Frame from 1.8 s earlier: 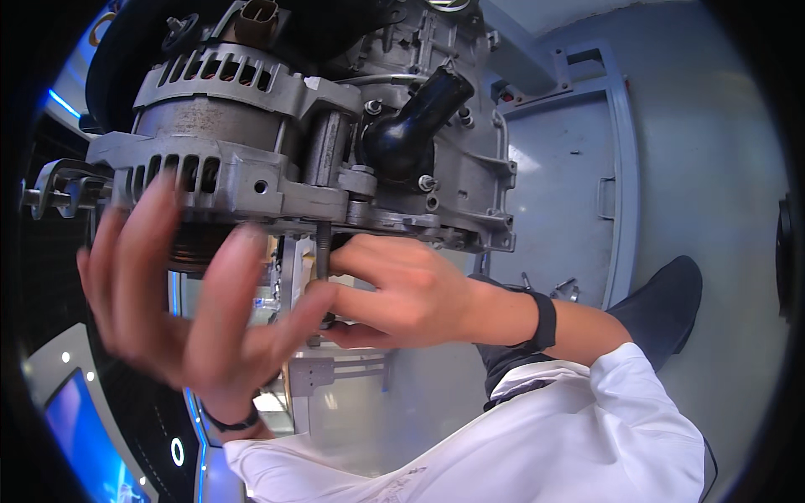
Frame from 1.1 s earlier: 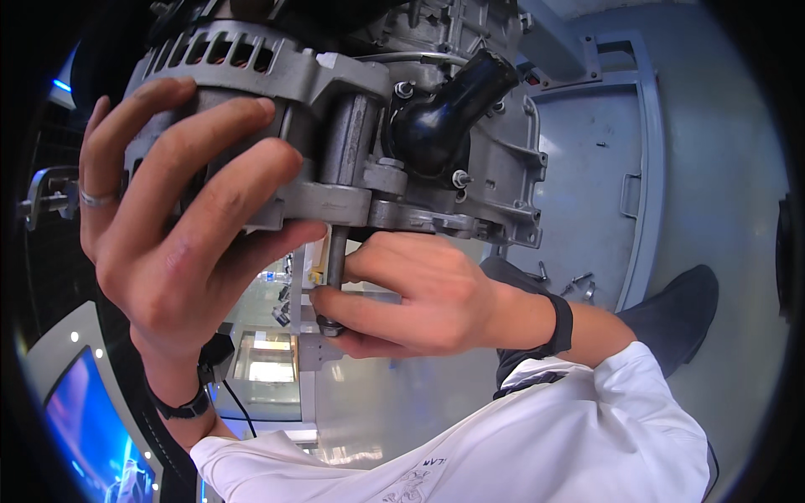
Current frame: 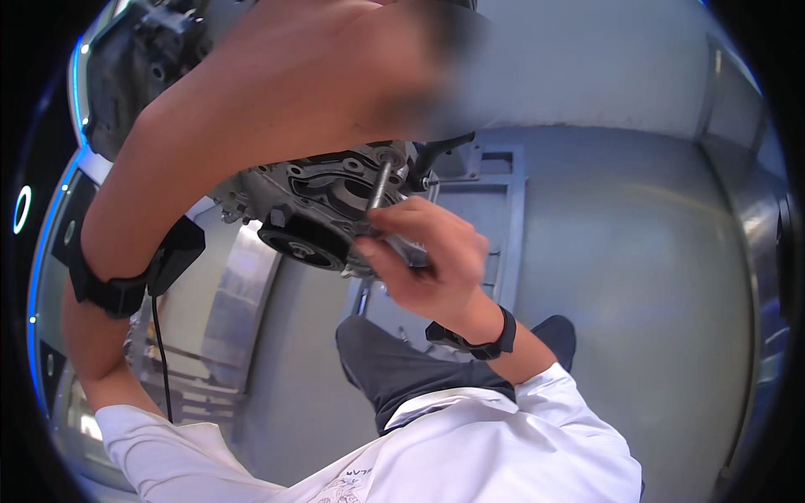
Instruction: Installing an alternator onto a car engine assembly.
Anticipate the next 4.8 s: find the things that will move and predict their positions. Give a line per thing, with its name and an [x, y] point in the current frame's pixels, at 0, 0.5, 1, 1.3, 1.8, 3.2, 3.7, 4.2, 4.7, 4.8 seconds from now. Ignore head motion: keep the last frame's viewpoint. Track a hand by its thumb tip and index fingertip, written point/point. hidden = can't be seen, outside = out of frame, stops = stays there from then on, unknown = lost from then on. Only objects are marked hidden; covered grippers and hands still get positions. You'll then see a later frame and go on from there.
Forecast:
long steel hex bolt: [376, 201] [395, 195] [407, 192] [409, 198] [412, 197] [346, 184] [374, 181] [386, 207] [398, 187] [397, 188]
silver alternator: hidden hidden [335, 33] [346, 27] hidden [380, 50] [374, 54] hidden hidden hidden
left hand: [411, 116]/[418, 79] [416, 92]/[397, 68] [400, 132]/[441, 104] [395, 109]/[434, 93] [385, 103]/[406, 83] [305, 125]/[383, 90] [341, 119]/[423, 100] [391, 92]/[405, 76] [389, 119]/[403, 97] [392, 113]/[414, 91]
right hand: [357, 239]/[370, 221] [397, 217]/[413, 204] [404, 217]/[404, 194] [405, 222]/[406, 197] [413, 227]/[415, 203] [347, 260]/[364, 240] [344, 239]/[357, 211] [371, 256]/[369, 227] [387, 224]/[380, 199] [392, 224]/[386, 197]

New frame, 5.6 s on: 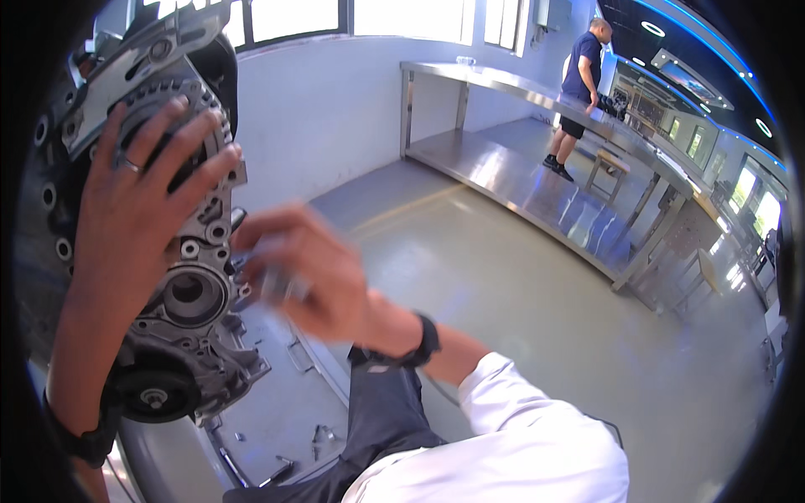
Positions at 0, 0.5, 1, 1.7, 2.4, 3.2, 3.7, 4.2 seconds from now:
long steel hex bolt: [277, 284] [294, 134] [288, 109] [297, 105] [302, 146] [304, 171] [305, 131] [306, 109]
silver alternator: [174, 145] [202, 137] [194, 154] [211, 144] [190, 149] [199, 149] [186, 136] [211, 146]
left hand: [176, 221]/[229, 161] [184, 202]/[247, 128] [230, 144]/[234, 110] [217, 106]/[216, 91] [223, 162]/[186, 101] [106, 105]/[123, 44] unknown
right hand: [265, 268]/[258, 250] [258, 114]/[257, 106] [268, 87]/[243, 82] [272, 84]/[250, 78] [284, 109]/[267, 109] [280, 125]/[265, 123] [274, 89]/[259, 83] [276, 77]/[251, 69]

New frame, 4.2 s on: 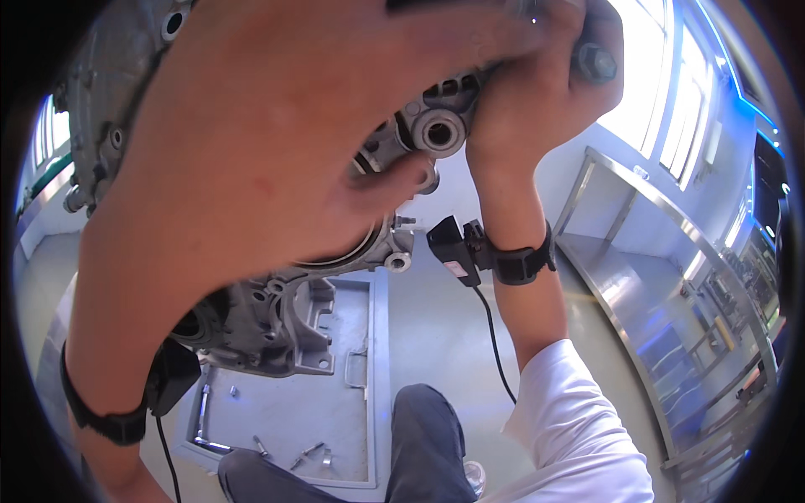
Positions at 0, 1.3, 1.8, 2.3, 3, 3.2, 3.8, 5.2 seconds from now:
long steel hex bolt: [596, 63] [581, 84] [569, 98] [574, 117] [567, 77] [597, 76] [598, 77] [468, 147]
silver alternator: [440, 31] outside outside outside [438, 4] outside outside [379, 8]
right hand: outside outside [544, 17]/[528, 3] [548, 34]/[532, 16] [573, 10]/outside [581, 6]/outside outside [444, 123]/[434, 66]

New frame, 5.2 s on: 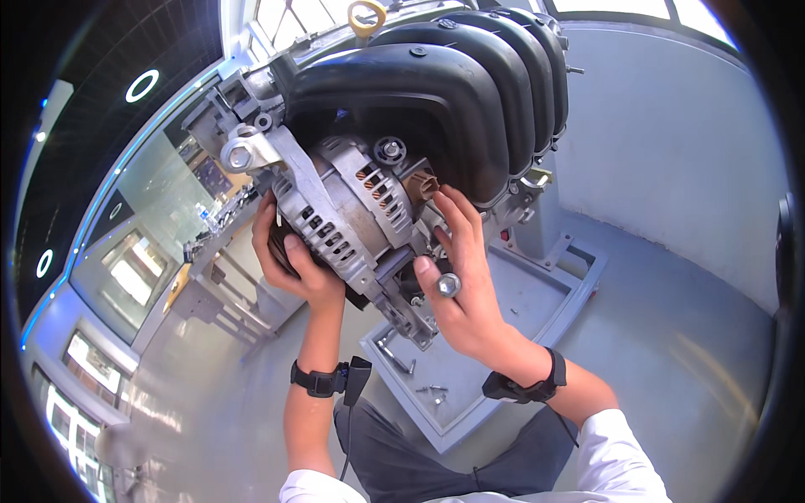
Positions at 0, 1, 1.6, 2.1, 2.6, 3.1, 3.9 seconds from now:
long steel hex bolt: [447, 280] [411, 343] [459, 292] [486, 288] [475, 286] [464, 287] [442, 299]
silver alternator: [346, 211] [313, 260] [365, 204] [397, 189] [387, 201] [380, 205] [359, 217]
left hand: [294, 237]/[275, 205] [254, 288]/[235, 267] [317, 225]/[287, 170] [342, 216]/[305, 157] [336, 207]/[290, 160] [330, 204]/[284, 151] [314, 200]/[277, 151]
right hand: [426, 262]/[444, 194] [386, 337]/[412, 249] [422, 270]/[459, 202] [455, 270]/[499, 208] [446, 270]/[489, 201] [452, 272]/[473, 200] [423, 273]/[466, 212]

